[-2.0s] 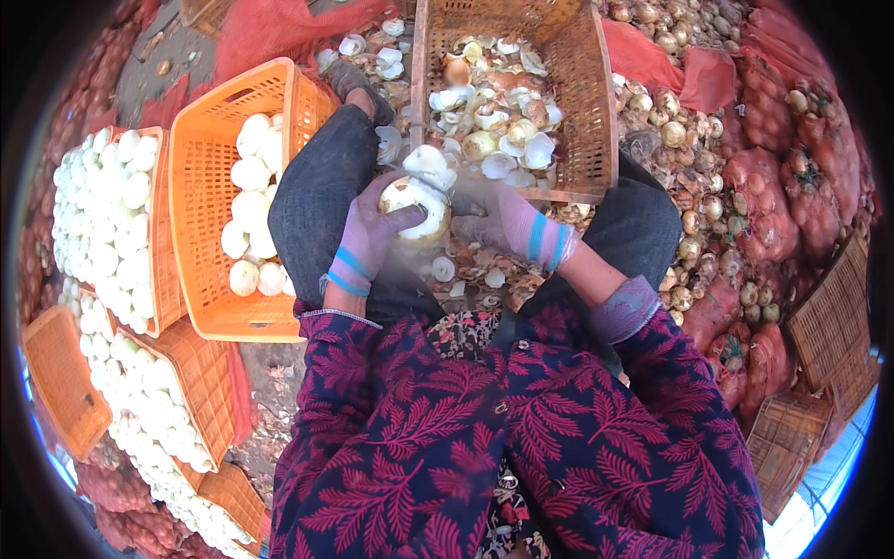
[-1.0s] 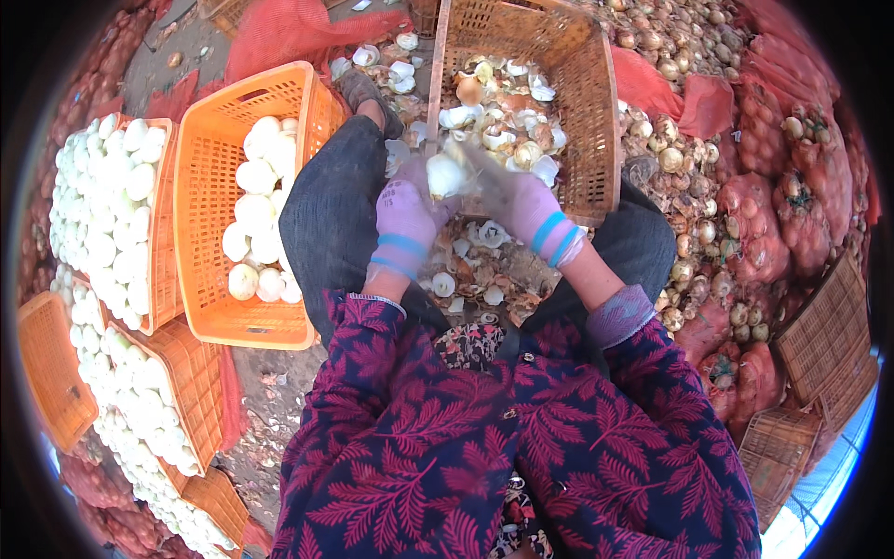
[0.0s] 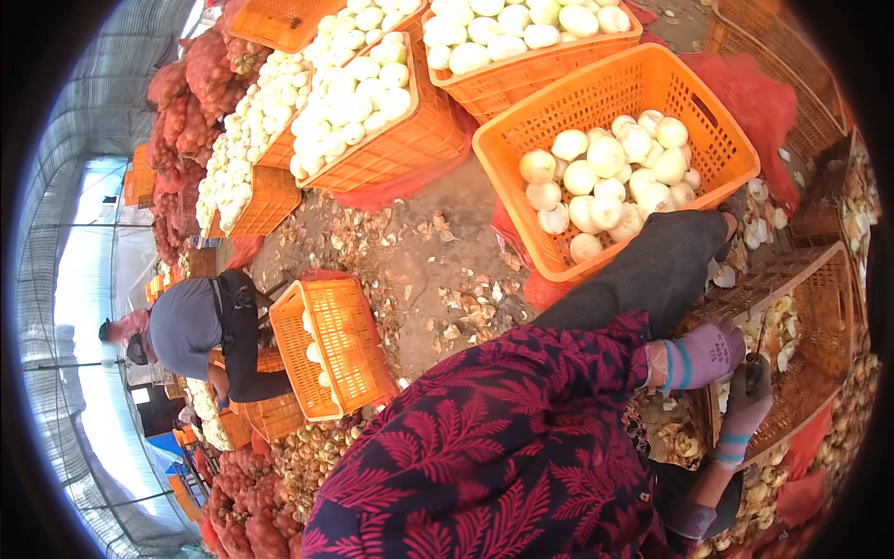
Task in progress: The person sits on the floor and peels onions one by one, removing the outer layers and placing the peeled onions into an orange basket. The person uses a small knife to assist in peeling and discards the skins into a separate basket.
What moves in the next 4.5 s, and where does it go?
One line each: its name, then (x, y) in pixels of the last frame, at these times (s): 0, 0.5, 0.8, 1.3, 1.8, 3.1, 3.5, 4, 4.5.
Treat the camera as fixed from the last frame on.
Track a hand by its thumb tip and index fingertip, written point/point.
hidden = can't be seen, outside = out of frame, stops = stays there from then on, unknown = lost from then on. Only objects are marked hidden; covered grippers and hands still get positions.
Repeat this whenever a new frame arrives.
white onion: (740, 344) (720, 322) (719, 323) (731, 336) (727, 344) (712, 310) (711, 308) (725, 312) (710, 311)
small knife: (754, 366) (738, 380) (722, 355) (747, 358) (742, 370) (719, 341) (736, 372) (752, 404) (707, 322)
left hand: (713, 365)/(733, 345) (711, 346)/(730, 300) (704, 342)/(722, 297) (715, 351)/(728, 314) (703, 352)/(724, 318) (702, 334)/(718, 292) (703, 328)/(716, 289) (722, 331)/(733, 296) (697, 325)/(712, 290)
right hand: (746, 365)/(752, 359) (723, 381)/(756, 359) (706, 374)/(747, 338) (724, 368)/(746, 344) (729, 378)/(750, 346) (702, 361)/(741, 321) (703, 362)/(741, 324) (731, 419)/(766, 397) (692, 357)/(737, 321)

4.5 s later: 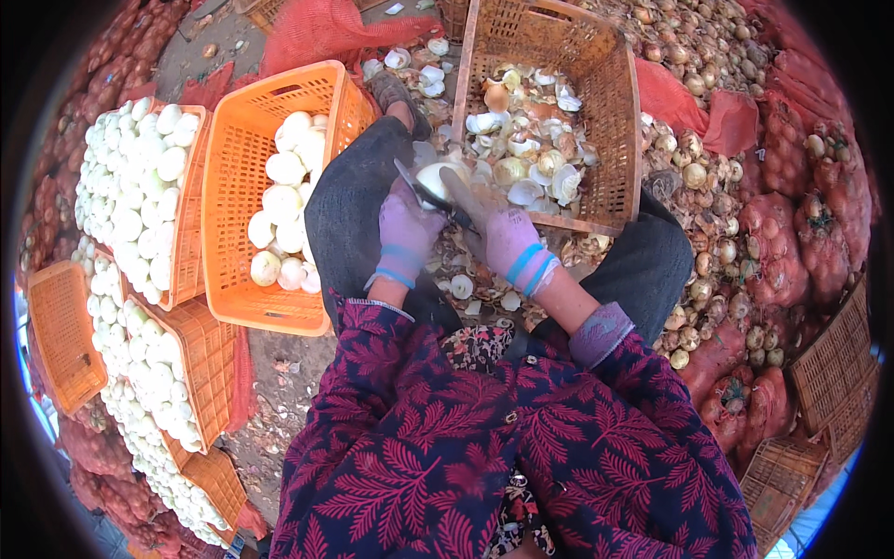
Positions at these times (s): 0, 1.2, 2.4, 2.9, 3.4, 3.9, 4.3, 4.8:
white onion: (441, 184) (454, 218) (441, 222) (451, 216) (486, 226) (533, 213) (553, 203) (447, 251)
small knife: (437, 200) (470, 214) (563, 168) (474, 215) (500, 167) (473, 176) (502, 161) (482, 176)
left hand: (447, 205)/(424, 173) (457, 226)/(456, 202) (435, 238)/(443, 196) (453, 239)/(456, 193) (505, 255)/(477, 200) (508, 213)/(512, 215) (479, 201)/(456, 187) (452, 274)/(435, 210)
right hand: (470, 228)/(451, 166) (503, 237)/(475, 186) (535, 207)/(549, 154) (496, 251)/(476, 182) (532, 205)/(511, 202) (540, 198)/(510, 221) (506, 201)/(481, 196) (472, 253)/(475, 186)

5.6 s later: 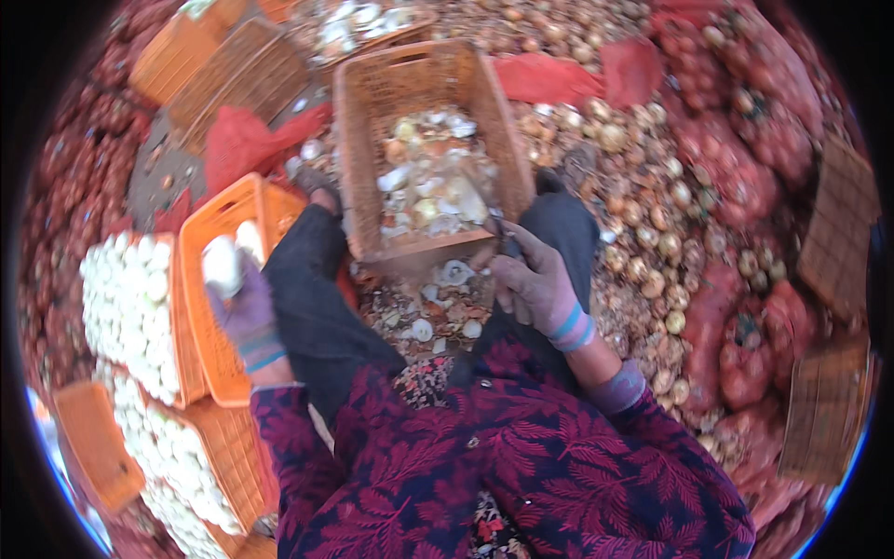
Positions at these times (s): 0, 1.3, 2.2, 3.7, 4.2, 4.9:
yellow-skinned onion: hidden hidden (397, 265) (368, 272) (368, 282) (354, 256)
small knife: (493, 221) hidden (439, 275) (393, 267) (392, 264) (390, 259)
left hand: (216, 288)/(234, 261) (472, 272)/(465, 240) (429, 291)/(390, 235) (380, 278)/(366, 257) (372, 288)/(362, 254) (376, 274)/(347, 243)
right hand: (495, 255)/(486, 224) (605, 154)/(604, 155) (462, 304)/(447, 278) (414, 280)/(393, 251) (406, 264)/(391, 227) (388, 274)/(379, 242)

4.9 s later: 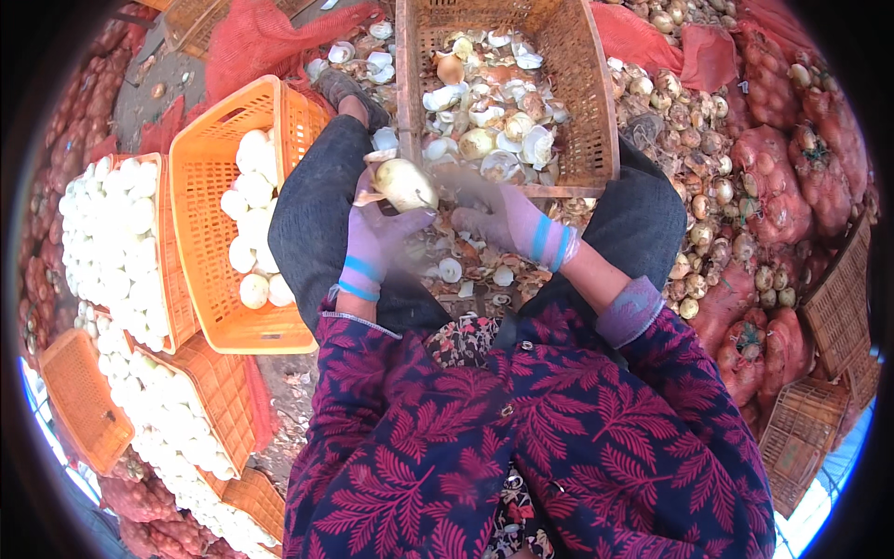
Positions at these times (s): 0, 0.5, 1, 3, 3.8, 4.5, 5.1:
yellow-skinned onion: (405, 186) (405, 198) (418, 187) (411, 193) (422, 178) (416, 195) (397, 190)
small knife: (454, 198) (474, 220) (478, 190) (498, 100) (440, 205) (489, 168) (429, 190)
left hand: (433, 213)/(395, 167) (404, 211)/(407, 182) (445, 207)/(415, 173) (410, 187)/(411, 151) (434, 197)/(405, 172) (419, 214)/(400, 174) (412, 204)/(380, 179)
right hand: (452, 218)/(441, 175) (487, 251)/(465, 207) (492, 216)/(473, 203) (495, 135)/(489, 94) (457, 227)/(442, 164) (488, 198)/(490, 149) (434, 207)/(413, 157)

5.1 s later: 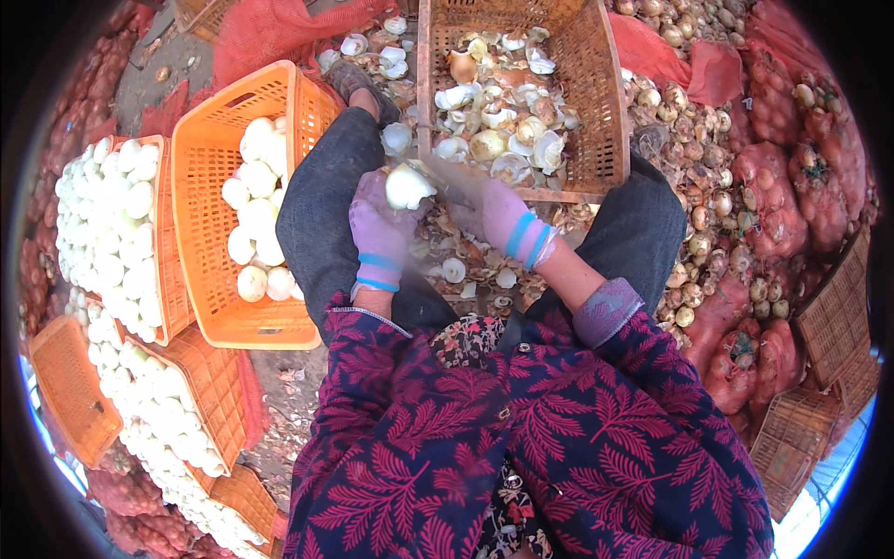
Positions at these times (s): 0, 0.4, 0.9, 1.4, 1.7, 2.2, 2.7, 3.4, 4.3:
yellow-skinned onion: (409, 186) (410, 181) (401, 184) (422, 184) (427, 191) (434, 195) (435, 196) (428, 235) (428, 213)
small knife: (444, 187) (466, 178) (399, 173) (487, 127) (506, 169) (485, 174) (485, 171) (433, 213) (440, 226)
left hand: (424, 201)/(393, 173) (434, 198)/(398, 170) (419, 198)/(390, 164) (435, 202)/(411, 159) (428, 213)/(413, 174) (429, 220)/(417, 183) (431, 217)/(416, 180) (433, 244)/(437, 211) (431, 235)/(435, 194)
right hand: (447, 205)/(430, 153) (470, 216)/(462, 151) (428, 205)/(413, 150) (476, 175)/(476, 130) (508, 193)/(503, 135) (484, 206)/(471, 154) (490, 202)/(470, 153) (485, 235)/(443, 179) (475, 254)/(457, 178)

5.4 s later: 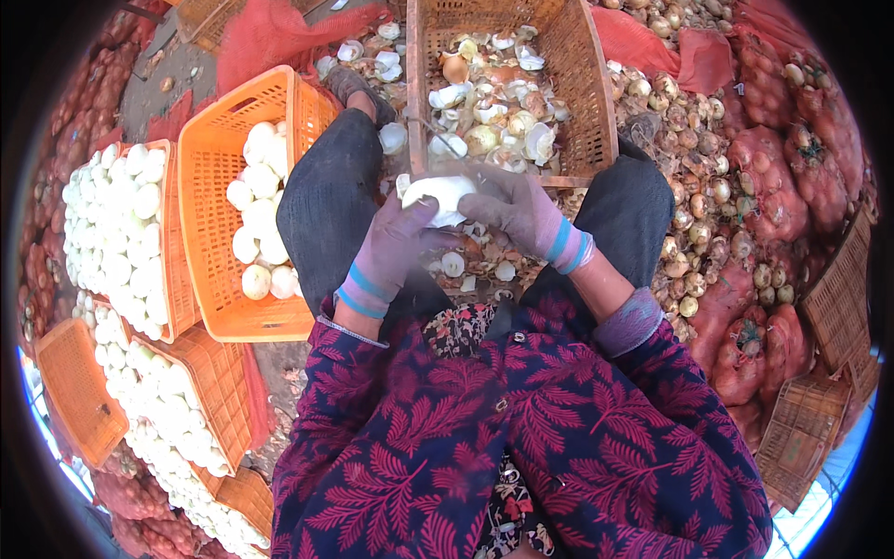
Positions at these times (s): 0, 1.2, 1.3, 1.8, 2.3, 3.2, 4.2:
yellow-skinned onion: (439, 198) (434, 212) (439, 207) (434, 209) (441, 227) (445, 231) hidden
small knife: (468, 168) (515, 159) (511, 147) (561, 112) (471, 167) (473, 216) (616, 98)
left hand: (434, 202)/(443, 176) (418, 232)/(442, 187) (420, 227)/(448, 182) (411, 213)/(433, 184) (422, 227)/(455, 208) (453, 266)/(450, 196) (216, 279)/(180, 270)
right hand: (463, 204)/(458, 185) (504, 206)/(498, 177) (509, 204)/(501, 179) (556, 135)/(565, 84) (493, 205)/(471, 139) (490, 262)/(477, 182) (603, 151)/(595, 116)

